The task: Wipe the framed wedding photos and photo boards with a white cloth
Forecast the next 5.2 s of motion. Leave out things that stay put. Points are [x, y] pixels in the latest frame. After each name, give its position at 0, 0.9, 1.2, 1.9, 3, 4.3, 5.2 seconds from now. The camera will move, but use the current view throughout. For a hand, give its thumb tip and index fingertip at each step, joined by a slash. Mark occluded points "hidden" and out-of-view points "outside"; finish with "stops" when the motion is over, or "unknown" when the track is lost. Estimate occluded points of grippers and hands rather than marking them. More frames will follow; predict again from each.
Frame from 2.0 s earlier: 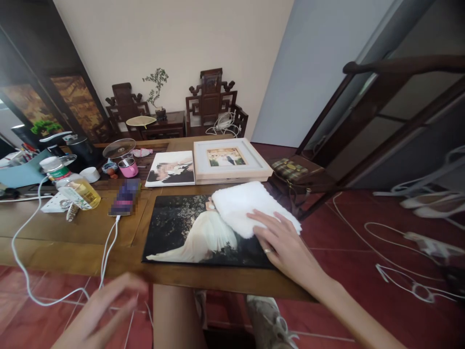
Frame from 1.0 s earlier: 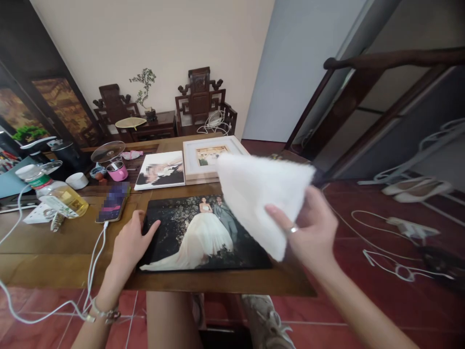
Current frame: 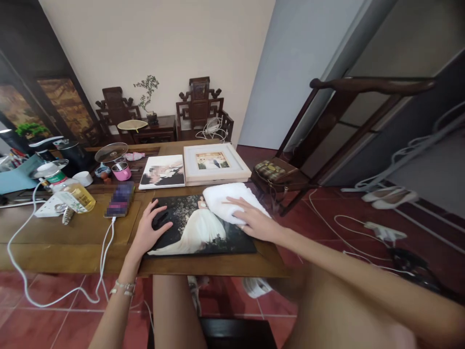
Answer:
right hand: [245, 223]/[232, 223] [237, 222]/[224, 218] [236, 222]/[224, 217] [236, 221]/[226, 217] [235, 221]/[222, 213] [234, 221]/[224, 215] [235, 220]/[231, 221]

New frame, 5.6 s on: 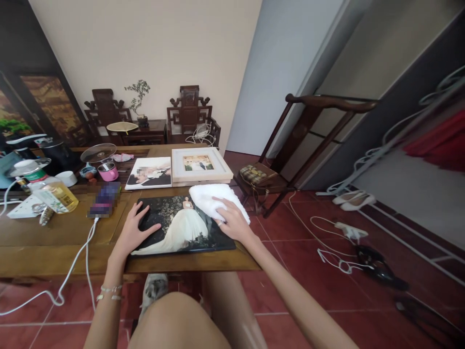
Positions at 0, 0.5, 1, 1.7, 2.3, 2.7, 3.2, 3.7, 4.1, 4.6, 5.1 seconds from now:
white fluffy cloth: [218, 202] [220, 201] [219, 200] [218, 220] [215, 211] [217, 219] [212, 216] [215, 207] [214, 237] [211, 201] [212, 231]
right hand: [218, 217]/[212, 216] [219, 218]/[214, 216] [223, 220]/[216, 222] [222, 246]/[208, 244] [210, 234]/[195, 229] [214, 246]/[198, 240] [210, 233]/[201, 234] [212, 221]/[211, 224] [214, 261]/[215, 272] [206, 213]/[207, 217] [213, 256]/[214, 267]

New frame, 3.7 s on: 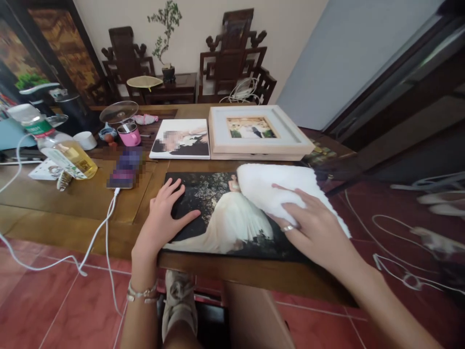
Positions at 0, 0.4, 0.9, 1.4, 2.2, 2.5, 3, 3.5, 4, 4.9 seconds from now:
white fluffy cloth: [286, 195] [289, 245] [279, 185] [287, 236] [285, 235] [281, 212] [282, 216] [290, 203] [289, 213] [293, 229]
right hand: [279, 216]/[273, 219] [290, 286]/[294, 306] [267, 203]/[266, 208] [292, 279]/[292, 298] [286, 274]/[286, 291] [278, 241]/[272, 250] [276, 247]/[272, 258] [278, 224]/[274, 233] [280, 238]/[272, 243] [282, 263]/[277, 276]

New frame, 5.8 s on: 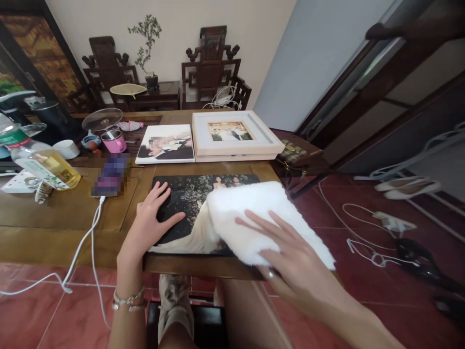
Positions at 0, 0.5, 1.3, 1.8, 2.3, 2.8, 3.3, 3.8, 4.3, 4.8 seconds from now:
white fluffy cloth: [263, 221] [263, 195] [263, 202] [264, 209] [252, 184] [235, 252] [228, 175] [218, 240] [216, 183] [229, 217]
right hand: [263, 255]/[258, 269] [257, 217]/[251, 222] [259, 226]/[250, 229] [258, 238]/[249, 243] [243, 203]/[237, 202] [222, 290]/[219, 300] [210, 187]/[203, 184] [203, 292]/[194, 291] [196, 200]/[186, 193] [220, 252]/[205, 251]

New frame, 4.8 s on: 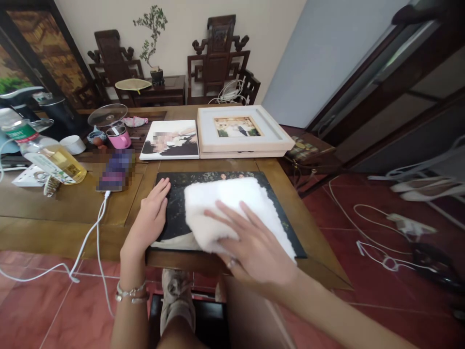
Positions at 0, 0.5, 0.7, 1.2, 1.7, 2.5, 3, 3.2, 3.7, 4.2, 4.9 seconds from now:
white fluffy cloth: [234, 215] [206, 230] [235, 254] [255, 192] [204, 174] [277, 203] [268, 205] [271, 243] [260, 171] [249, 187] [235, 233]
left hand: [168, 197]/[176, 183] [155, 195]/[165, 178] [165, 195]/[168, 180] [177, 202]/[178, 191] [177, 201]/[178, 189] stops
right hand: [223, 249]/[208, 248] [185, 272]/[178, 272] [233, 299]/[228, 311] [243, 207]/[234, 213] [191, 188]/[184, 188] [274, 226]/[283, 243] [260, 235]/[255, 246] [275, 287]/[278, 309] [246, 187]/[250, 197] [241, 214]/[234, 214] [231, 272]/[219, 275]

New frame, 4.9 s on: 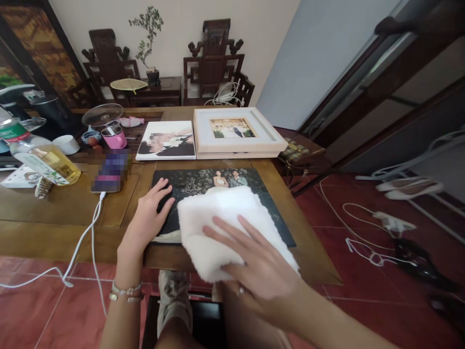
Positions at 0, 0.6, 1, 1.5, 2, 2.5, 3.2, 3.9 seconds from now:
white fluffy cloth: [232, 233] [223, 198] [228, 205] [206, 198] [240, 225] [171, 169] [272, 212] [247, 168]
left hand: [174, 199]/[175, 188] [169, 195]/[173, 187] [168, 196]/[174, 188] [162, 189]/[168, 179] [177, 202]/[179, 183] [173, 200]/[179, 189] [174, 200]/[176, 184] [174, 202]/[177, 188]
right hand: [228, 271]/[216, 275] [203, 225]/[194, 224] [215, 232]/[202, 230] [186, 226]/[175, 222] [241, 258]/[230, 263] [156, 175]/[153, 178] [267, 240]/[277, 257] [243, 180]/[254, 192]

